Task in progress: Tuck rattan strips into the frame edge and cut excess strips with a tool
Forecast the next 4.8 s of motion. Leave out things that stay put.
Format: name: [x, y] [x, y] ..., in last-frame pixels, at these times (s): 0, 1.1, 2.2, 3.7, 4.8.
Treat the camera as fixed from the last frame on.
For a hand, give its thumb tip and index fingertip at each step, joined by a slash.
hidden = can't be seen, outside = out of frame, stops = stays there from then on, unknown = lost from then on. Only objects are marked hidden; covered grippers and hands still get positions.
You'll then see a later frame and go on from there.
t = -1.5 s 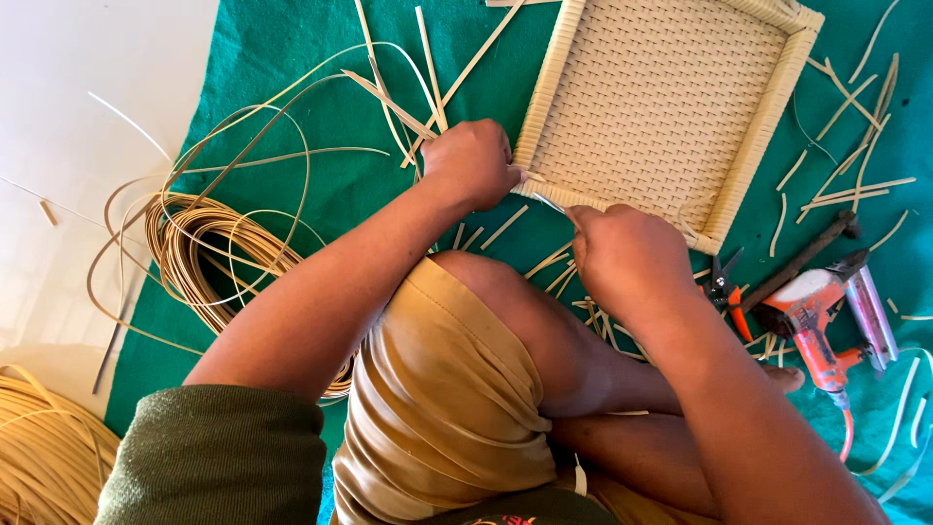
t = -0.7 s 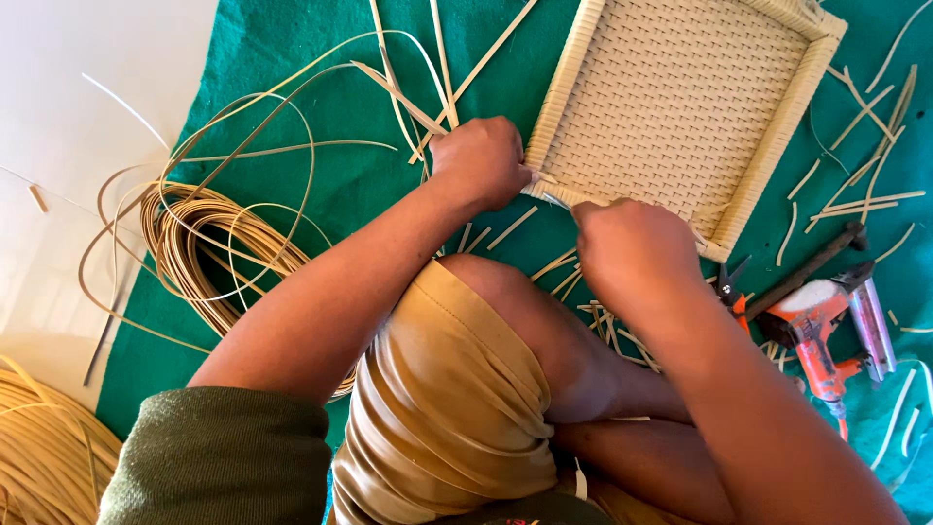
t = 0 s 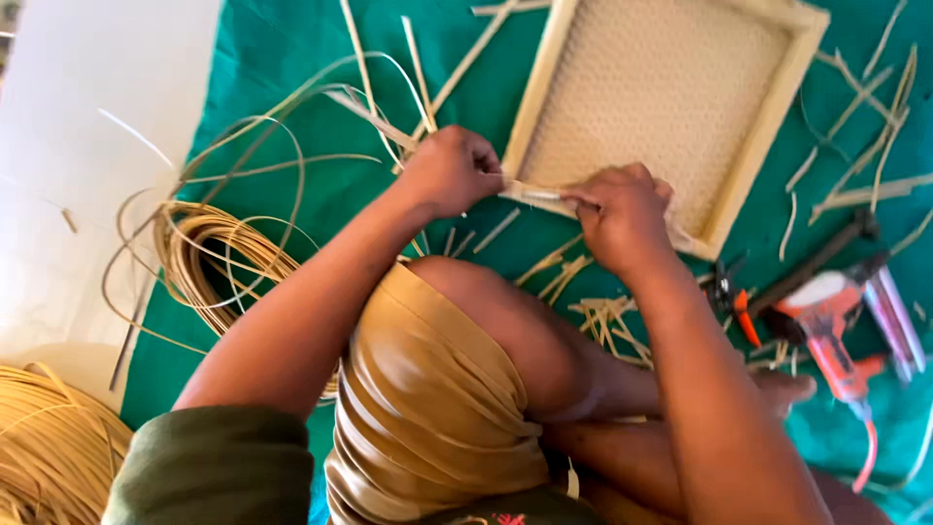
pointed metal awl tool: [561, 197] [555, 211] [561, 196] [562, 208] [547, 210]
bunch of short rattan strips: [391, 131] [391, 131] [393, 128] [405, 124] [401, 111]
right hand: [577, 207]/[561, 200] [584, 221]/[570, 223] [568, 195]/[563, 198] [586, 214]/[582, 222] [570, 236]/[568, 233]

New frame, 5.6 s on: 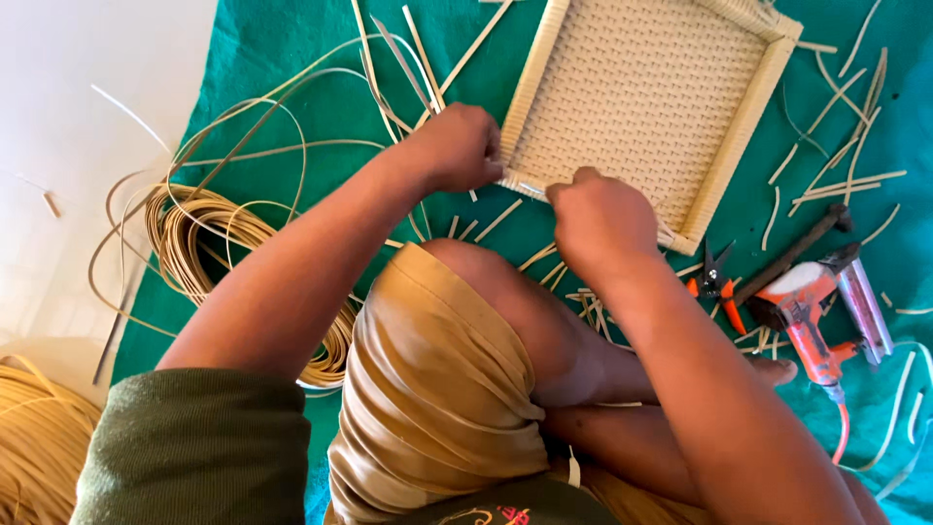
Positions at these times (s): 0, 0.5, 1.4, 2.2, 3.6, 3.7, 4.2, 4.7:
square woven rattan tray: [649, 102] [646, 100] [644, 102] [650, 89] [642, 104] [636, 104] [639, 111] [636, 117]
pointed metal awl tool: [545, 193] [543, 184] [542, 175] [559, 182] [552, 171] [557, 185] [555, 192] [555, 195]
bunch of short rattan strips: [418, 88] [422, 86] [400, 123] [401, 128] [383, 123] [379, 124] [387, 115] [396, 113]
left hand: [501, 163]/[490, 165] [491, 167]/[487, 167] [488, 172]/[486, 173] [504, 177]/[492, 174] [480, 177]/[472, 188] [476, 178]/[461, 186] [483, 177]/[475, 182] [485, 182]/[466, 182]
right hand: [570, 209]/[566, 217] [559, 187]/[563, 201] [554, 159]/[558, 177] [544, 187]/[562, 183] [530, 169]/[541, 159] [540, 208]/[557, 190] [543, 206]/[553, 193] [541, 213]/[551, 201]

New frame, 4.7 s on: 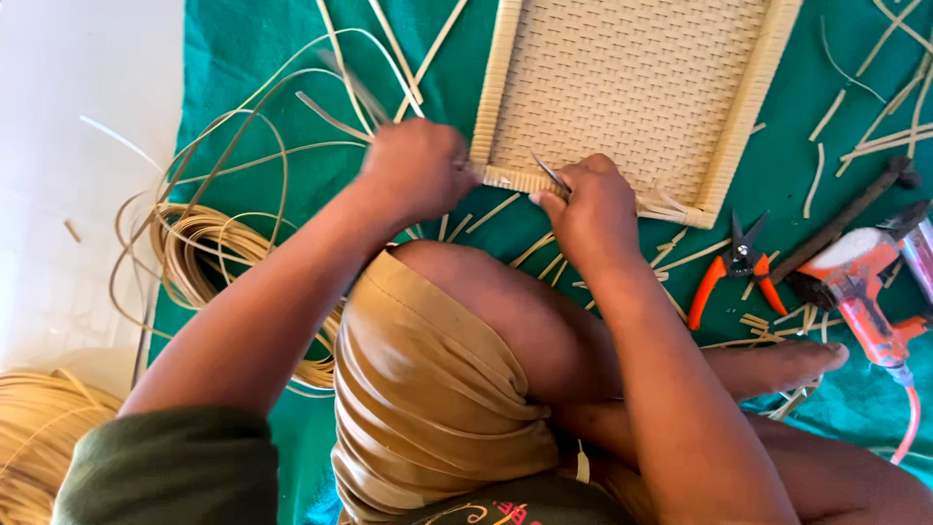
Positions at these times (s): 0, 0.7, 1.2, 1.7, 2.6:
pointed metal awl tool: [554, 176] [563, 187] [600, 225] [571, 188] hidden
bunch of short rattan strips: [367, 111] [369, 119] [372, 137] [361, 142] [369, 153]
left hand: [467, 173]/[450, 174] [465, 203]/[497, 144] [494, 191]/[480, 182] [497, 196]/[523, 162] [504, 211]/[491, 194]
right hand: [539, 197]/[551, 183] [553, 193]/[573, 215] [593, 234]/[602, 261] [530, 175]/[503, 186] [537, 216]/[540, 193]

